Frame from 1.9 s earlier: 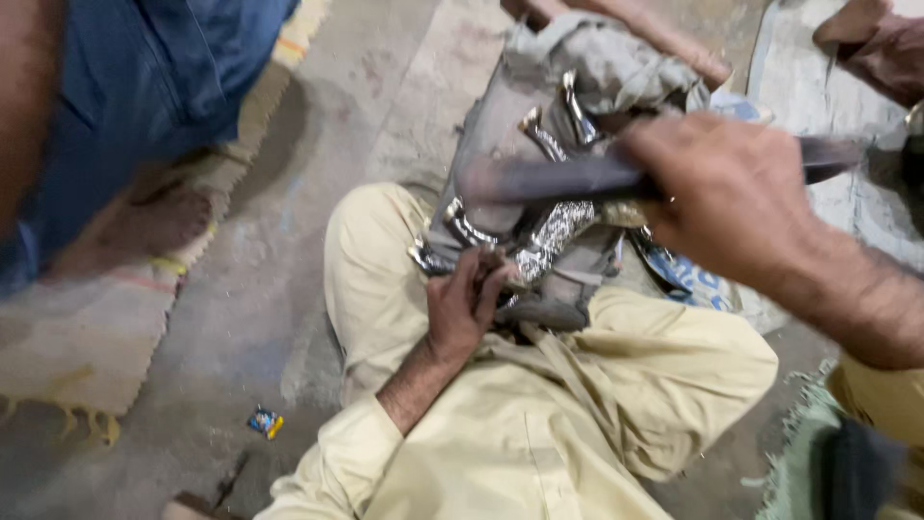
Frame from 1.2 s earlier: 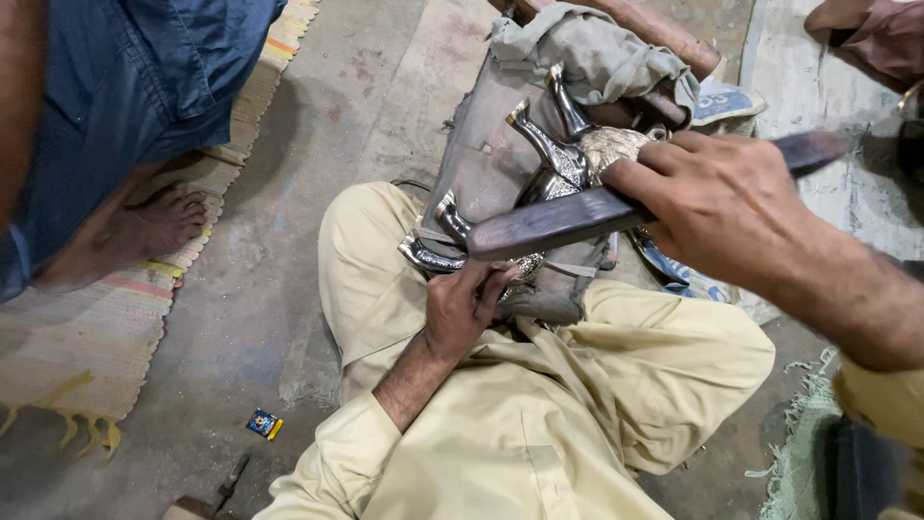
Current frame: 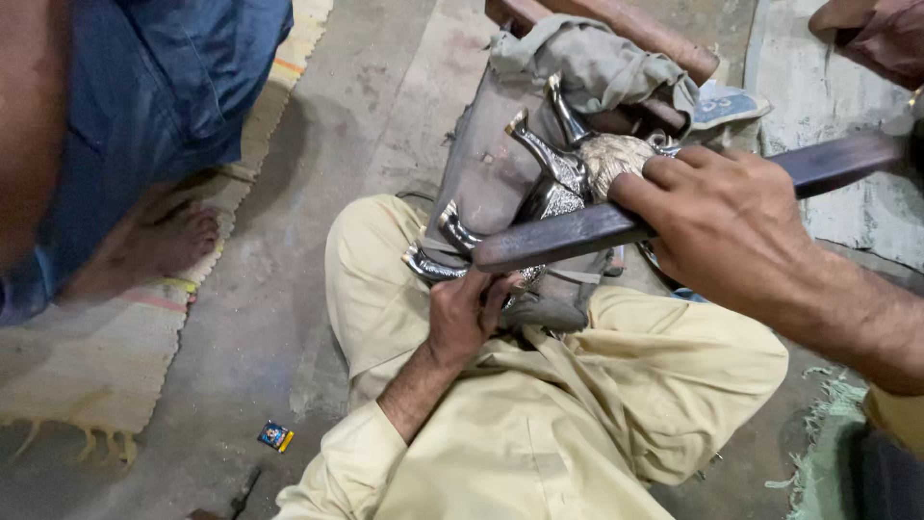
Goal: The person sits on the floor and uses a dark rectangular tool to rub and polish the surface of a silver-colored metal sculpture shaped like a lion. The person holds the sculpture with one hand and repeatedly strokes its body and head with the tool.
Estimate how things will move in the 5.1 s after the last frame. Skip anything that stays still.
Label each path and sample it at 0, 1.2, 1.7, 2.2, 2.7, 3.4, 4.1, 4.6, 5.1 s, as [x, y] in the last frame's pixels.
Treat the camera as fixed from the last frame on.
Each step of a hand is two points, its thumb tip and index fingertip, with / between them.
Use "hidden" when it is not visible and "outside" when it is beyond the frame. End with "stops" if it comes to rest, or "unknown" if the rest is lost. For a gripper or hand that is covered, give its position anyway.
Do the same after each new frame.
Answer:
long dark rectangular bar tool: [690, 202] [625, 380] [604, 383] [589, 380] [586, 331] [598, 327] [621, 285] [688, 261] [675, 248]
small brown chisel: hidden [426, 230] [441, 232] [453, 216] [527, 198] [565, 188] [558, 214] [547, 211] [540, 200]
left hand: [508, 272]/[500, 248] [449, 243]/[431, 223] [460, 252]/[450, 228] [471, 238]/[462, 215] [534, 232]/[544, 197] [575, 218]/[587, 183] [554, 226]/[571, 198] [542, 226]/[559, 200] [540, 216]/[557, 183]
right hand: [653, 213]/[639, 191] [600, 373]/[622, 350] [588, 371]/[585, 336] [567, 360]/[565, 340] [592, 327]/[575, 323] [578, 336]/[578, 313] [608, 305]/[626, 278] [670, 263]/[695, 233] [663, 272]/[677, 240]

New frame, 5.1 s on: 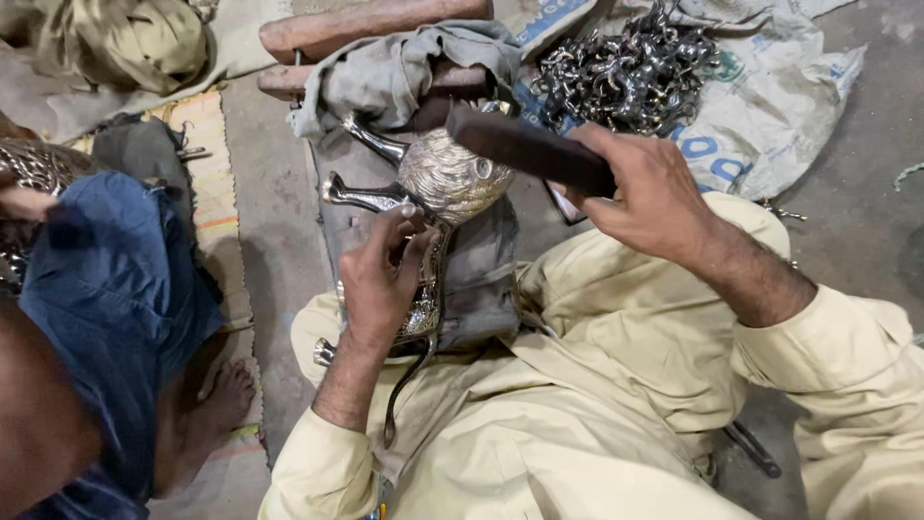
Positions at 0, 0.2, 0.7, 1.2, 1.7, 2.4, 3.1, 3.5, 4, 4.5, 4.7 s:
long dark rectangular bar tool: [570, 163] [557, 162] [526, 155] [558, 148] [557, 145] [559, 151] [557, 130] [562, 161] [559, 248] [573, 235] [583, 239]
small brown chisel: [411, 221] [419, 225] [418, 235] hidden hidden [427, 237] [431, 221] [358, 196] [449, 222] [475, 217] [480, 219]
left hand: [428, 229]/[410, 199] [431, 236]/[415, 211] [425, 240]/[409, 222] [431, 246]/[421, 231] [428, 248]/[410, 225] [428, 248]/[420, 223] [436, 237]/[424, 211] [393, 215]/[372, 188] [458, 245]/[465, 208] [458, 241]/[470, 214] [457, 247]/[477, 212]
right hand: [577, 192]/[566, 154] [561, 179]/[555, 140] [545, 169]/[517, 129] [561, 159]/[535, 137] [562, 164]/[532, 131] [571, 162]/[547, 137] [547, 150]/[555, 120] [562, 196]/[570, 174] [543, 273]/[549, 235] [580, 270]/[580, 210] [576, 259]/[592, 215]

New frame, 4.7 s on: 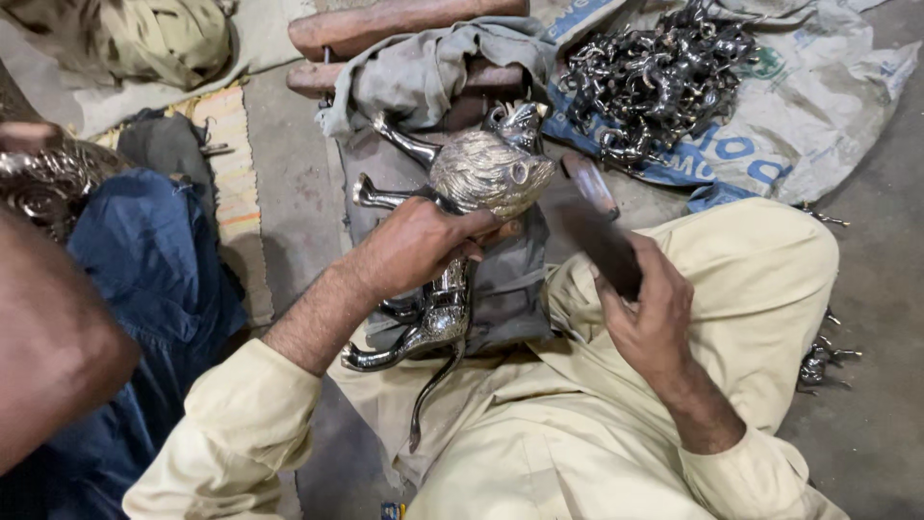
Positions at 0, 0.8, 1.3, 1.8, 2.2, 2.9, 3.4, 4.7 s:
long dark rectangular bar tool: [609, 253] [604, 254] [603, 264] [624, 262] [625, 268] [601, 278] [604, 249] [612, 260]
small brown chisel: [502, 230] [505, 227] [510, 225] [507, 233] [511, 232] [476, 232] [496, 226] [485, 223]
left hand: [478, 257]/[499, 222] [480, 255]/[507, 220] [489, 256]/[501, 227] [484, 257]/[511, 215] [488, 252]/[520, 212] [483, 249]/[493, 212] [485, 252]/[486, 226] [480, 248]/[479, 220]
right hand: [601, 274]/[620, 229] [605, 289]/[613, 245] [581, 291]/[601, 255] [597, 283]/[626, 246] [602, 281]/[626, 249] [595, 298]/[605, 254] [611, 283]/[613, 218] [611, 287]/[606, 229]

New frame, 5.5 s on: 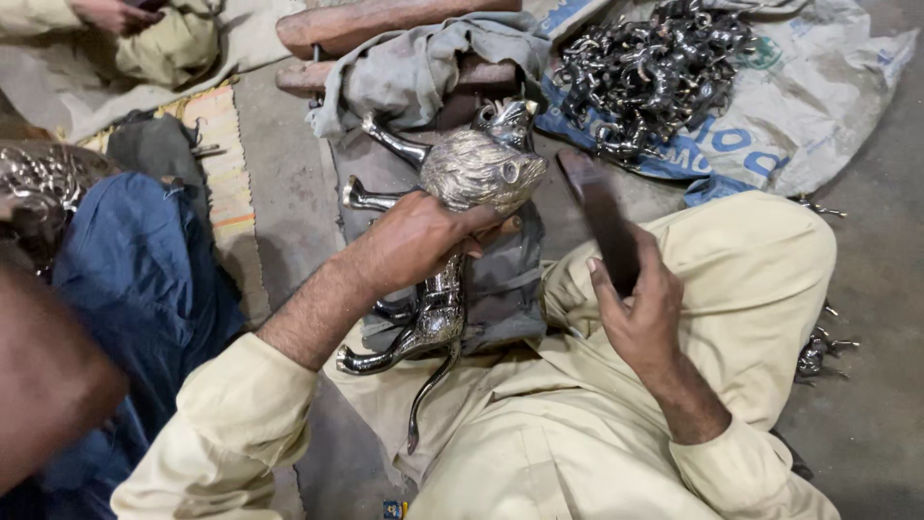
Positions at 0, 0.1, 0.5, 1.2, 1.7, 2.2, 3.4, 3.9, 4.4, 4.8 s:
silver metal lion sculpture: [446, 269] [446, 269] [446, 269] [446, 269] [446, 269] [446, 269] [446, 269] [446, 269] [446, 269] [425, 252]
long dark rectangular bar tool: [614, 246] [589, 252] [603, 264] [594, 254] [600, 263] [587, 260] [639, 249] [610, 245] [599, 327] [571, 323]
small brown chisel: [502, 225] [502, 226] [502, 231] [504, 223] [506, 227] [507, 225] [510, 229] [460, 217] [375, 280] [373, 353]
left hand: [482, 250]/[512, 212] [478, 250]/[500, 218] [477, 250]/[513, 220] [477, 253]/[501, 220] [487, 254]/[503, 222] [479, 243]/[505, 215] [480, 240]/[515, 209] [474, 233]/[485, 198] [399, 300]/[387, 281] [382, 353]/[384, 352]
right hand: [593, 263]/[622, 224] [591, 280]/[600, 231] [587, 274]/[607, 234] [599, 292]/[609, 246] [574, 286]/[590, 259] [588, 284]/[600, 234] [604, 266]/[636, 235] [602, 280]/[623, 246] [597, 308]/[603, 279] [585, 141]/[589, 113]

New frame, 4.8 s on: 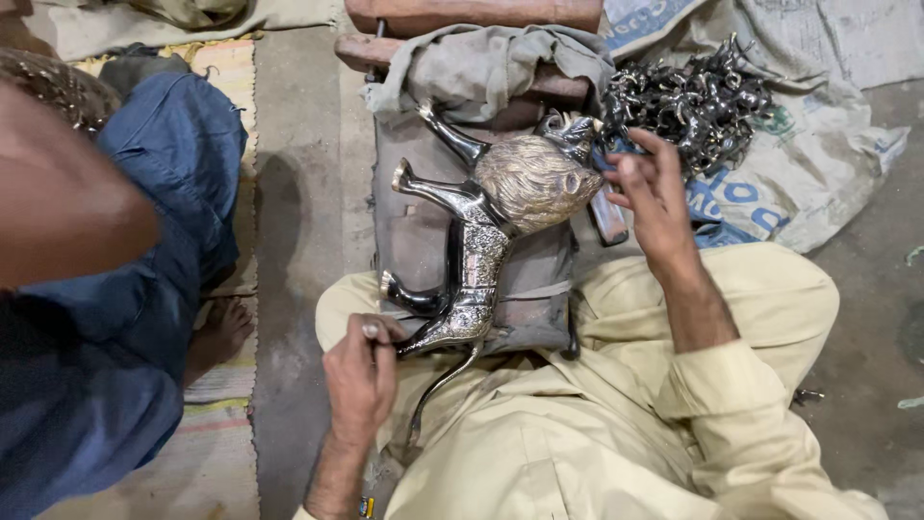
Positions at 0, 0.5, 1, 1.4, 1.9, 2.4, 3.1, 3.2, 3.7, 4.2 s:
silver metal lion sculpture: [482, 238] [487, 243] [460, 198] [438, 194] [426, 213] [441, 202] [427, 202] [426, 204] [422, 206] [407, 208]
small brown chisel: [371, 331] [373, 324] [442, 314] [493, 296] [495, 260] [315, 189] [306, 162] [303, 168] [302, 168] hidden
left hand: [379, 333]/[383, 332] [430, 307]/[422, 315] [472, 297]/[468, 322] [524, 283]/[517, 303] [526, 255]/[514, 274] [359, 188]/[344, 186] [334, 151]/[333, 164] [330, 160]/[331, 173] [326, 159]/[335, 177] [395, 200]/[399, 215]
right hand: [628, 165]/[631, 140] [600, 166]/[598, 137] [454, 110]/outside [409, 144]/[406, 13] [400, 195]/[347, 61] [603, 280]/[617, 231] [568, 304]/[575, 289] [569, 311]/[575, 285] [564, 302]/[570, 283] [565, 290]/[570, 270]

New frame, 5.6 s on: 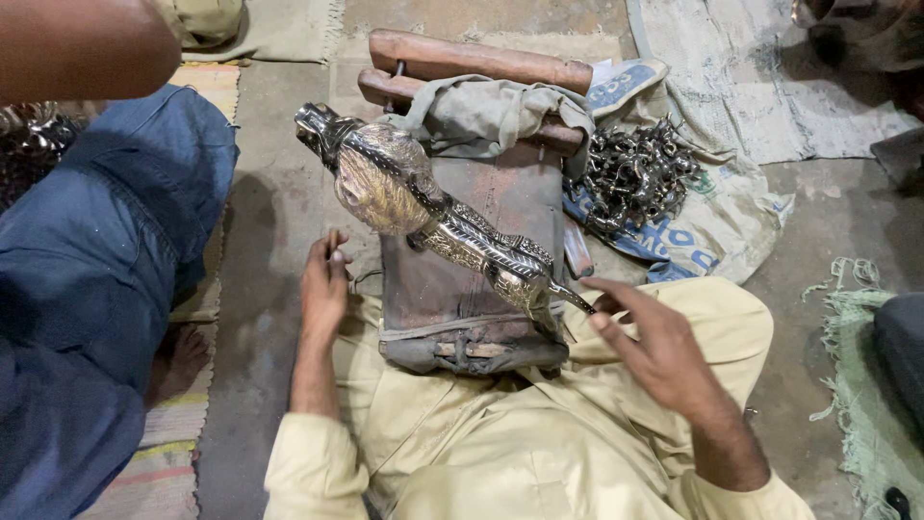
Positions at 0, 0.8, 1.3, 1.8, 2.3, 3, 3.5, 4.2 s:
long dark rectangular bar tool: hidden hidden [629, 245] [678, 195] [729, 186] [679, 185] [749, 178] [787, 178]
small brown chisel: [333, 243] [432, 283] [483, 278] [509, 291] [510, 308] [519, 280] [512, 298] [513, 304]
left hand: [340, 249]/[344, 237] [457, 302]/[443, 272] [510, 290]/[492, 259] [530, 284]/[519, 266] [535, 283]/[523, 271] [539, 281]/[529, 268] [537, 285]/[527, 266] [532, 287]/[532, 272]
right hand: [599, 316]/[595, 281] [555, 286]/[555, 283] [618, 233]/[613, 241] [667, 225]/[689, 188] [688, 178]/[671, 163] [711, 189]/[708, 154] [723, 188]/[711, 158] [729, 170]/[736, 171]

